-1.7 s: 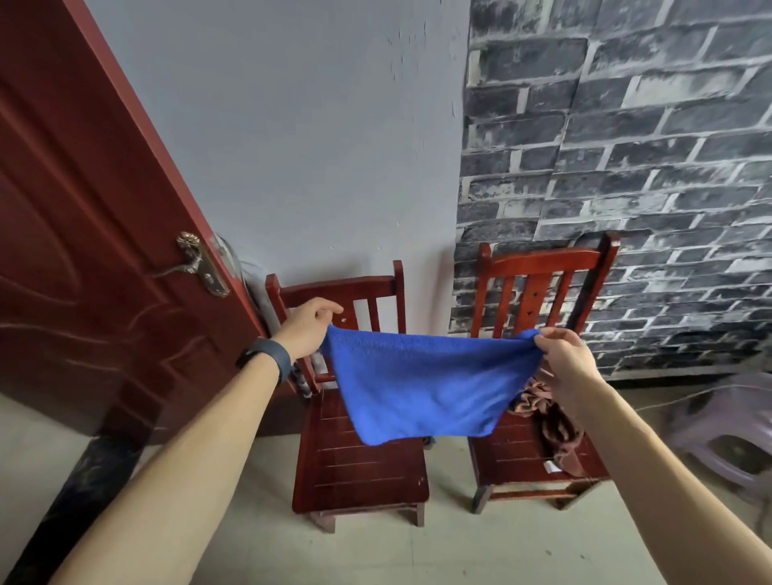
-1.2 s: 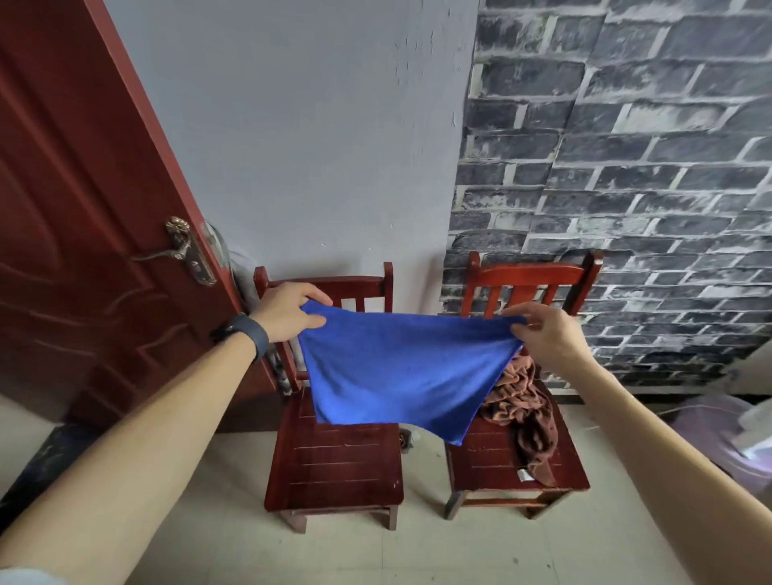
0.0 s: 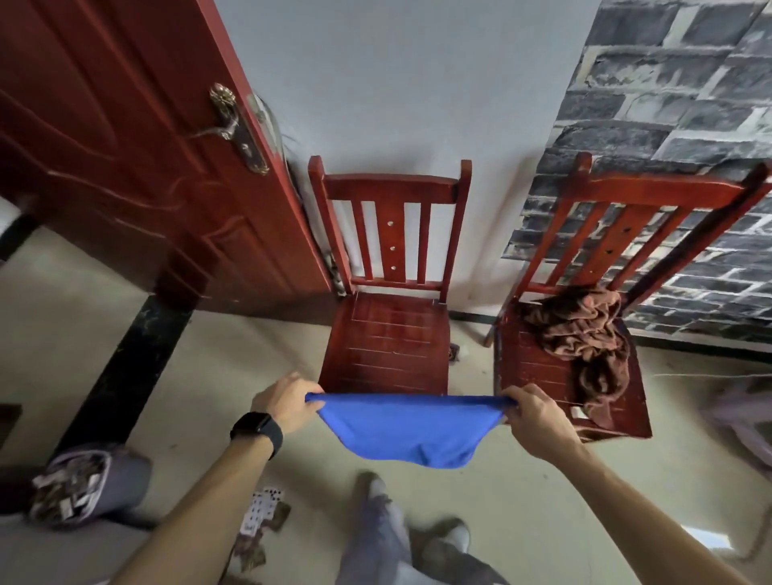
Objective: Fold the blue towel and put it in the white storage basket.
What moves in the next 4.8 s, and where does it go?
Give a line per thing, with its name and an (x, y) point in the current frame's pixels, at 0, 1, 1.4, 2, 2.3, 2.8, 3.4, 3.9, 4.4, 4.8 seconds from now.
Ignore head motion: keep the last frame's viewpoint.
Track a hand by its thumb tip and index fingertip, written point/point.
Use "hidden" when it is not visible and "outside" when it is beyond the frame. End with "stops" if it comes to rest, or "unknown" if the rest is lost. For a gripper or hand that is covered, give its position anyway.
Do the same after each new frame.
blue towel: (408, 426) (383, 325) (391, 335) (387, 331) (389, 332) (391, 335) (385, 328) (386, 342) (392, 319) (381, 321)
left hand: (316, 401)/(323, 404) (341, 296)/(336, 288) (336, 368)/(328, 370) (327, 360)/(321, 363) (329, 367)/(323, 372) (332, 369)/(329, 379) (328, 347)/(318, 350) (323, 317)/(317, 308) (302, 301)/(296, 303) (311, 293)/(310, 292)
right hand: (508, 411)/(498, 404) (440, 311)/(449, 302) (430, 379)/(442, 383) (436, 373)/(441, 380) (437, 378)/(442, 385) (439, 384)/(444, 387) (447, 365)/(451, 367) (475, 330)/(474, 320) (490, 326)/(483, 316) (475, 317)/(468, 315)

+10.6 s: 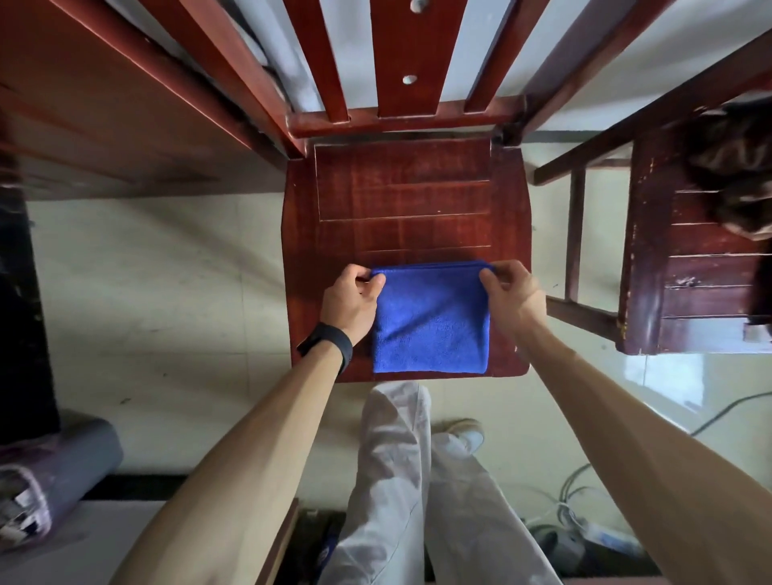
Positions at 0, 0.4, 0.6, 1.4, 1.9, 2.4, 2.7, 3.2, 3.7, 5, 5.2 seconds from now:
blue towel: (432, 318) (431, 316) (429, 311) (429, 319) (430, 318) (468, 340) (766, 484) hidden hidden hidden hidden
left hand: (380, 274)/(372, 277) (388, 287)/(373, 272) (418, 328)/(407, 289) (377, 317)/(362, 309) (386, 310)/(373, 313) (414, 318)/(417, 296) (675, 407)/(673, 355) unknown
right hand: (488, 269)/(488, 268) (480, 279)/(496, 271) (436, 322)/(449, 287) (470, 319)/(482, 312) (472, 315)/(482, 311) (525, 346)/(520, 340) outside unknown

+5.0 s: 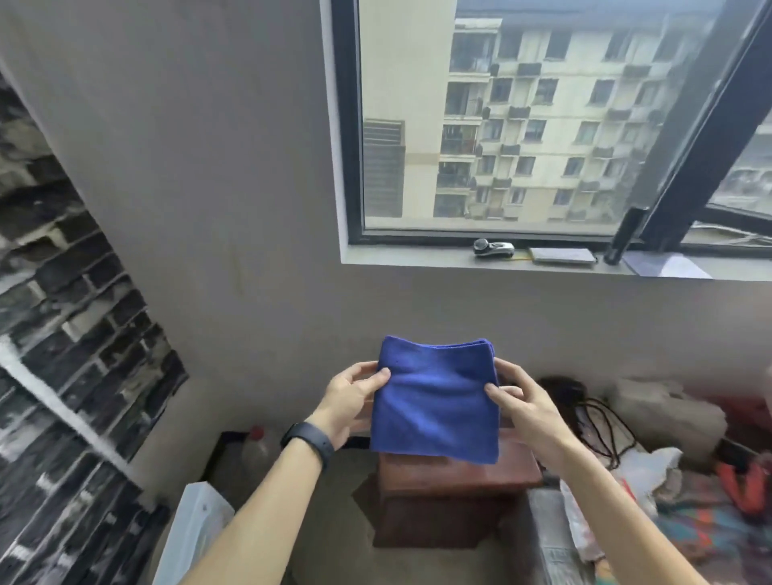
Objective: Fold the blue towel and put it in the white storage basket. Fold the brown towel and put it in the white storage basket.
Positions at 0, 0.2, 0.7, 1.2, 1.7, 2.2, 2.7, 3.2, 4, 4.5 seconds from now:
blue towel: (435, 400) (426, 406) (429, 404) (419, 396) (419, 392) (407, 394) (407, 394) (407, 394) hidden hidden
left hand: (392, 370)/(390, 366) (393, 381)/(392, 384) (401, 388)/(399, 391) (394, 384)/(389, 385) (413, 400)/(405, 382) (409, 429)/(399, 386) (400, 399)/(389, 383) outside unknown
right hand: (486, 389)/(484, 362) (464, 400)/(462, 384) (457, 399)/(454, 393) (445, 394)/(442, 384) (429, 399)/(435, 384) (418, 409)/(427, 393) (425, 402)/(424, 390) (264, 492)/(244, 500) unknown

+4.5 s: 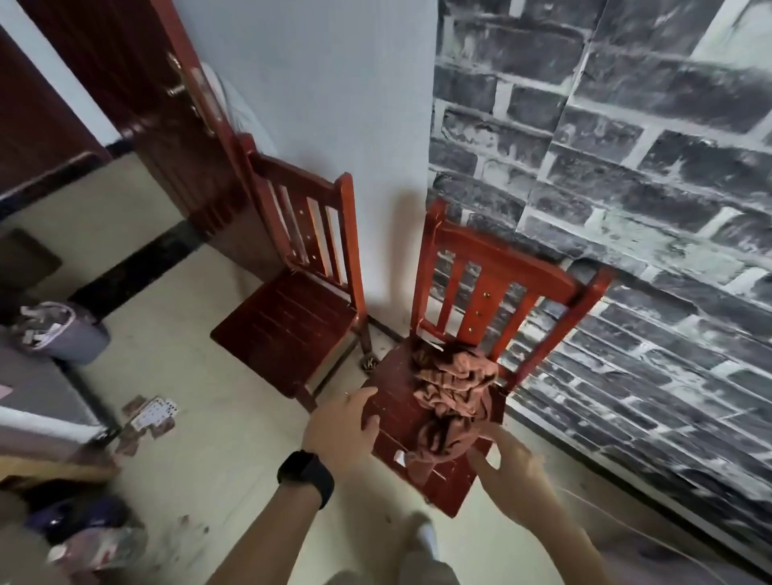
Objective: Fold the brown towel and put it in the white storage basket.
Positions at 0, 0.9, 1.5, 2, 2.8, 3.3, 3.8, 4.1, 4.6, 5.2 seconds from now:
brown towel: (456, 382) (444, 383) (436, 368) (398, 328) (155, 146) (127, 135) (170, 229) (179, 242) (237, 264) (211, 185)
brown towel: (443, 440) (443, 440) (443, 440) (416, 418) (392, 424) stops
left hand: (377, 411)/(376, 382) (386, 409)/(398, 381) (417, 345)/(433, 312) (424, 245)/(432, 243) outside outside (200, 190)/(213, 227) (222, 233)/(237, 266) (221, 165)/(232, 173) (162, 72)/(164, 69)
right hand: (471, 451)/(468, 430) (462, 370)/(472, 368) (457, 350)/(465, 341) (463, 298)/(470, 277) (244, 195)/(264, 182) (154, 144)/(160, 146) (160, 115)/(183, 102) (156, 144)/(198, 146) (244, 210)/(263, 214) (264, 183)/(278, 184)

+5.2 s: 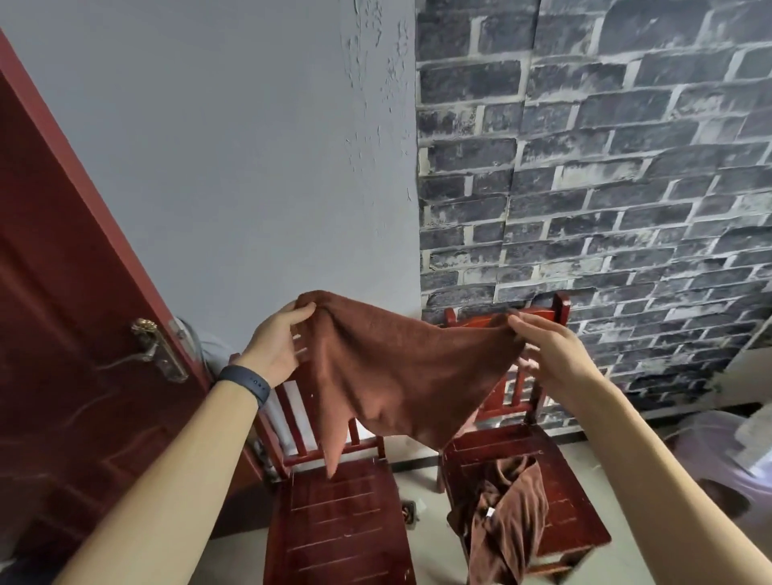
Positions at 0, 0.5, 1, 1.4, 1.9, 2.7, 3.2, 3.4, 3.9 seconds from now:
brown towel: (404, 368) (385, 380) (364, 403) (352, 522) (328, 577) (333, 527) (335, 528) (333, 524) (333, 533)
left hand: (318, 307)/(323, 304) (279, 342)/(278, 339) (268, 367)/(264, 349) (264, 547)/(260, 529) (250, 538)/(237, 551) (277, 581)/outside outside outside outside
right hand: (507, 322)/(501, 321) (473, 313)/(470, 309) (453, 337)/(454, 320) (447, 502)/(436, 489) (397, 501)/(394, 501) (389, 556)/(403, 559) (398, 571)/(404, 572) (400, 565)/(406, 566) outside

